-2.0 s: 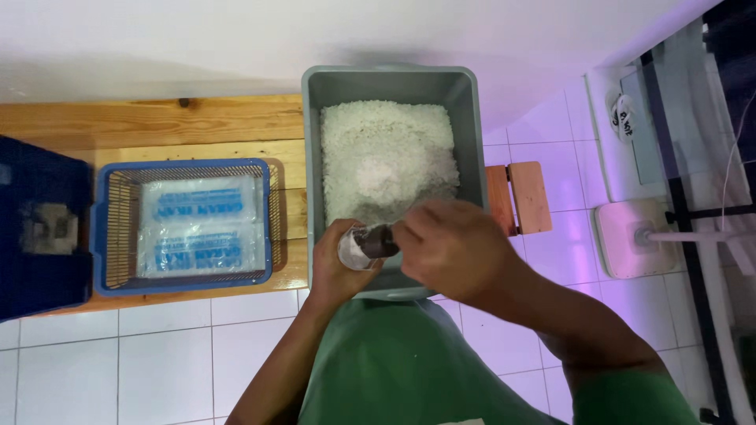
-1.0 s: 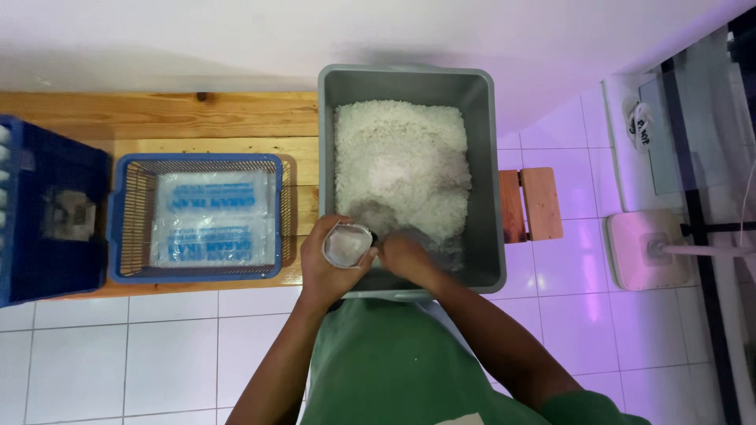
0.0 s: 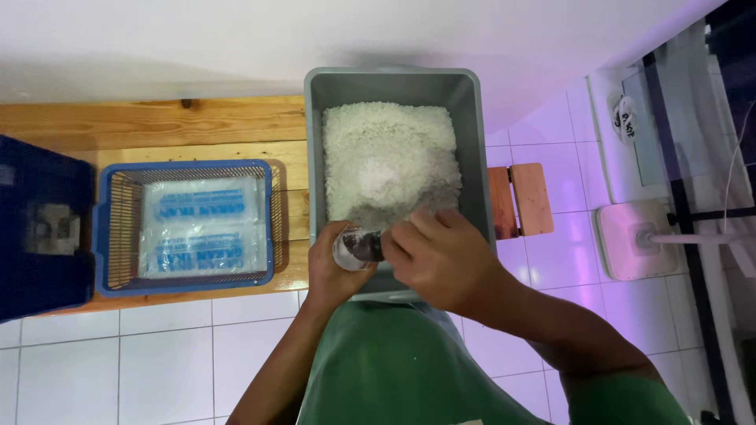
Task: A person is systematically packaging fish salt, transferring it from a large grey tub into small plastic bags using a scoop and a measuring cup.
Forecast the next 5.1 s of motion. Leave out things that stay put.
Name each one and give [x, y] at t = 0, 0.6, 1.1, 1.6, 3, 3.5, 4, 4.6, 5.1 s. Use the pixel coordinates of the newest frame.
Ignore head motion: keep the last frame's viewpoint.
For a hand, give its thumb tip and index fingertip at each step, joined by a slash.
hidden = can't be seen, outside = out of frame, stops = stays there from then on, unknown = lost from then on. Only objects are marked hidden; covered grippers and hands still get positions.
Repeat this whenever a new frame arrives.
small black scoop: [371, 247] [399, 260] [376, 234] [429, 212] [392, 232] [406, 234] [419, 217] [373, 230] [429, 218]
right hand: [393, 248]/[394, 237] [411, 258]/[418, 257] [392, 235]/[394, 244] [454, 218]/[459, 203] [407, 234]/[410, 230] [434, 238]/[445, 231] [450, 224]/[454, 215] [386, 234]/[390, 231] [452, 218]/[459, 211]

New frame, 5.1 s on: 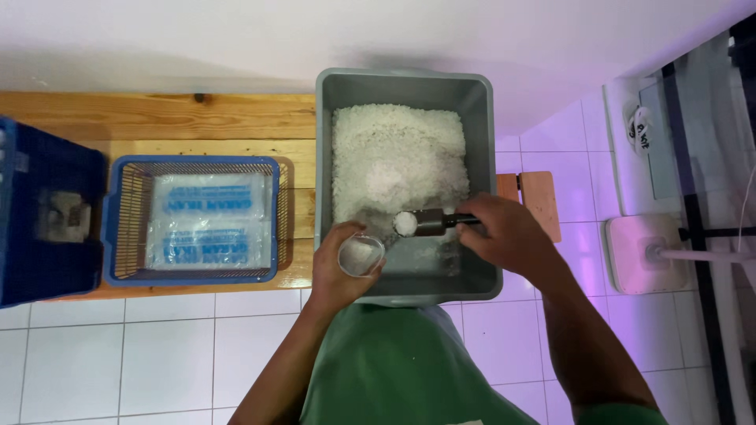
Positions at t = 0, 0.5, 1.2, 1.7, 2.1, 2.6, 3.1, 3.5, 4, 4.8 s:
small black scoop: [431, 222] [378, 251] [386, 231] [417, 228] [400, 246] [430, 227] [372, 229] [411, 227] [384, 253] [408, 238]
right hand: [454, 224]/[461, 217] [401, 254]/[407, 247] [398, 238]/[407, 240] [439, 231]/[436, 219] [425, 249]/[440, 250] [453, 234]/[460, 226] [386, 236]/[394, 234] [431, 230]/[432, 223] [410, 258]/[416, 251] [422, 244]/[429, 242]

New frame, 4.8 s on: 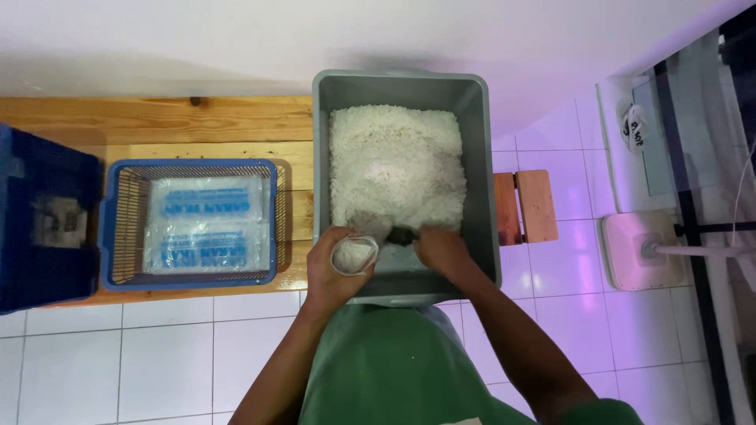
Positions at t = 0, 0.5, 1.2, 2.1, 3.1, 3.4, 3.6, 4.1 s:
small black scoop: [404, 236] [421, 229] [387, 248] [395, 233] [412, 237] [458, 212] [445, 212] [458, 211]
clear plastic salt bag with blue print: [353, 255] [356, 258] [362, 251] [358, 254] [366, 252] [363, 253] [364, 252] [395, 233]
left hand: [373, 259]/[356, 235] [373, 261]/[355, 237] [381, 257]/[366, 233] [376, 260]/[359, 234] [381, 258]/[364, 233] [379, 259]/[361, 233] [380, 260]/[364, 232] [423, 241]/[394, 203]
right hand: [418, 242]/[425, 239] [444, 236]/[445, 227] [419, 247]/[434, 259] [410, 239]/[413, 229] [436, 240]/[442, 235] [475, 214]/[477, 213] [458, 206]/[460, 203] [381, 283]/[389, 224]

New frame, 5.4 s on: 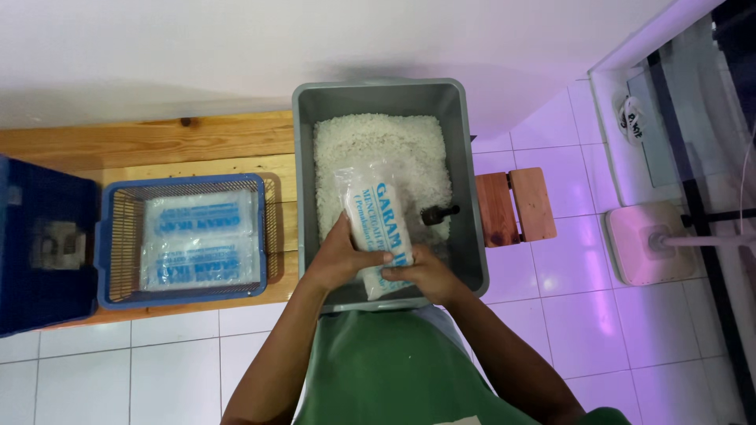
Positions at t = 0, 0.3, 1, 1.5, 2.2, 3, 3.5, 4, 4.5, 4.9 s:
clear plastic salt bag with blue print: [377, 230] [376, 233] [380, 242] [385, 246] [375, 248] [378, 251] [373, 256] [361, 255] [357, 263] [351, 255]
left hand: [392, 257]/[381, 214] [381, 249]/[368, 212] [387, 252]/[379, 232] [394, 265]/[392, 239] [387, 264]/[380, 237] [387, 265]/[382, 236] [384, 266]/[381, 240] [368, 267]/[364, 239] [361, 272]/[360, 247] [361, 269]/[359, 237]
right hand: [378, 272]/[375, 257] [387, 256]/[375, 251] [389, 257]/[377, 255] [389, 263]/[379, 251] [434, 214]/[421, 231] [404, 219]/[397, 199] [372, 237]/[387, 233] [402, 227]/[400, 219] [378, 270]/[376, 250] [372, 247]/[370, 246]

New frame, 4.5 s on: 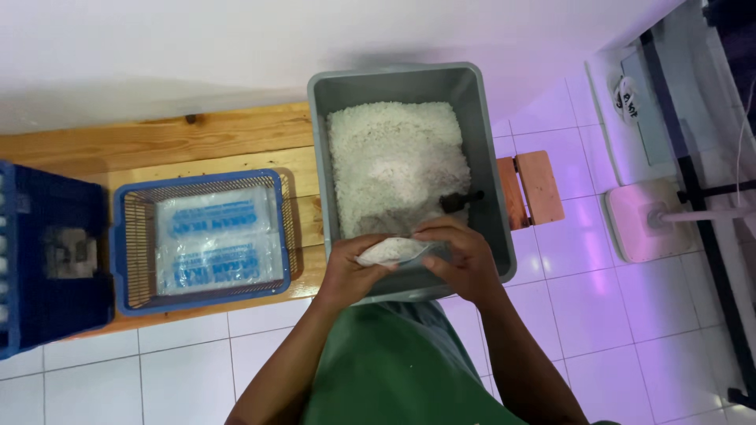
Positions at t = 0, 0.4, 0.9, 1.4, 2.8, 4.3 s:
clear plastic salt bag with blue print: [396, 251] [390, 250] [364, 234] [224, 268] outside outside
left hand: [399, 261]/[397, 235] [404, 257]/[399, 224] [350, 236]/[344, 226] [114, 278]/[117, 281] outside outside
right hand: [420, 257]/[415, 237] [418, 234]/[416, 233] [351, 230]/[345, 230] [144, 274]/[148, 275] outside outside

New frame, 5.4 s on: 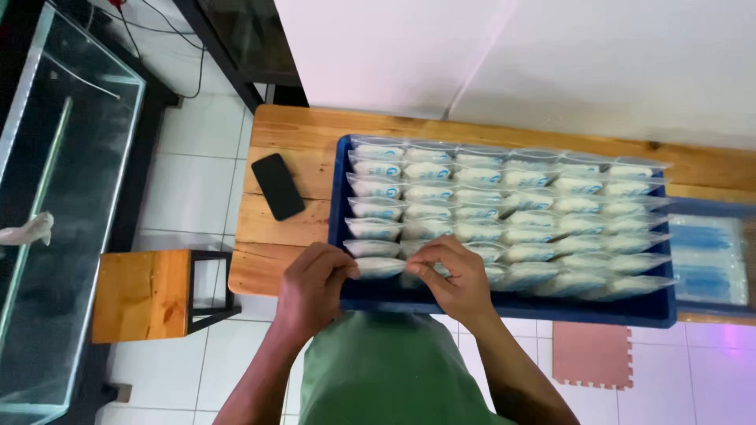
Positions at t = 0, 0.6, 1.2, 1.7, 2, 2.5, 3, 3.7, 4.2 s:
clear plastic salt bag with blue print: [379, 268] [380, 270] [377, 272] [379, 271] [361, 270] [361, 270] [361, 270] [361, 270] hidden
left hand: [352, 261]/[353, 265] [364, 258]/[358, 260] [363, 259]/[357, 261] [392, 270]/[384, 261] [457, 269]/[455, 260] [545, 253]/[544, 250] [576, 259]/[576, 268] [750, 283]/[750, 289] outside
right hand: [408, 264]/[412, 262] [402, 260]/[405, 258] [402, 265]/[403, 262] [430, 259]/[429, 253] [486, 257]/[486, 243] [564, 251]/[563, 237] [595, 268]/[594, 254] [751, 277]/[747, 269] [754, 281]/[752, 274]

